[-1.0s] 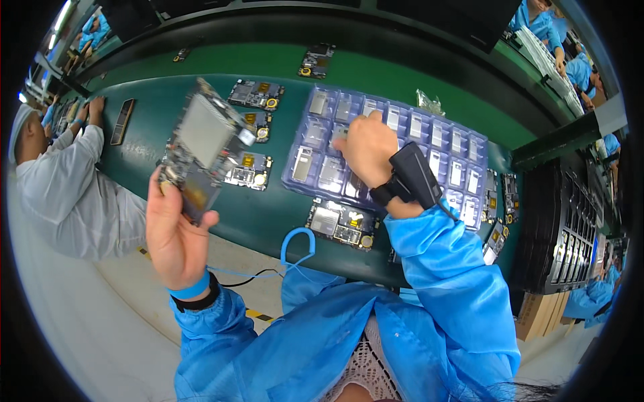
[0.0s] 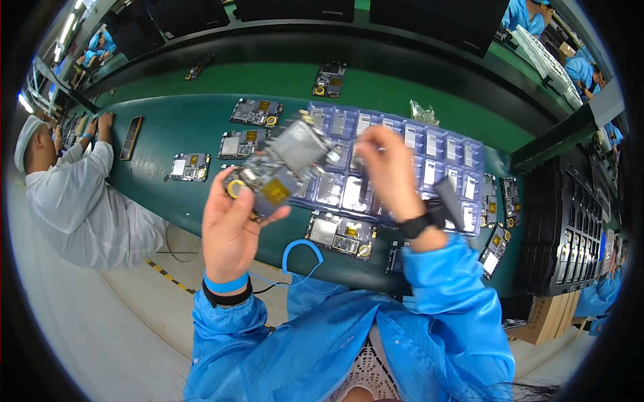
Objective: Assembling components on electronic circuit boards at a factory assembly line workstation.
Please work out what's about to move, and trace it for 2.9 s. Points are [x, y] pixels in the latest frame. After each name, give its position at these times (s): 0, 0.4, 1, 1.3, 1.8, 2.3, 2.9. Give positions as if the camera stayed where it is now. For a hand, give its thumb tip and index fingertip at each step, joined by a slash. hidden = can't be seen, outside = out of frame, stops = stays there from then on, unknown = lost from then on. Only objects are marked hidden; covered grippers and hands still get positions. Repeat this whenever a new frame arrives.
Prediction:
circuit board with yellow ring: [283, 168] [395, 219] [410, 227] stops
small silver metal shield cover: [357, 156] [415, 207] [419, 220] stops
left hand: [243, 186]/[245, 163] [377, 225]/[379, 201] [398, 234]/[403, 210] [401, 233]/[404, 211] [403, 233]/[404, 210] [403, 233]/[405, 210] [408, 230]/[408, 211]
right hand: [362, 147]/[365, 142] [426, 210]/[425, 198] [428, 220]/[429, 210] [428, 219]/[427, 211] [430, 220]/[432, 212] stops

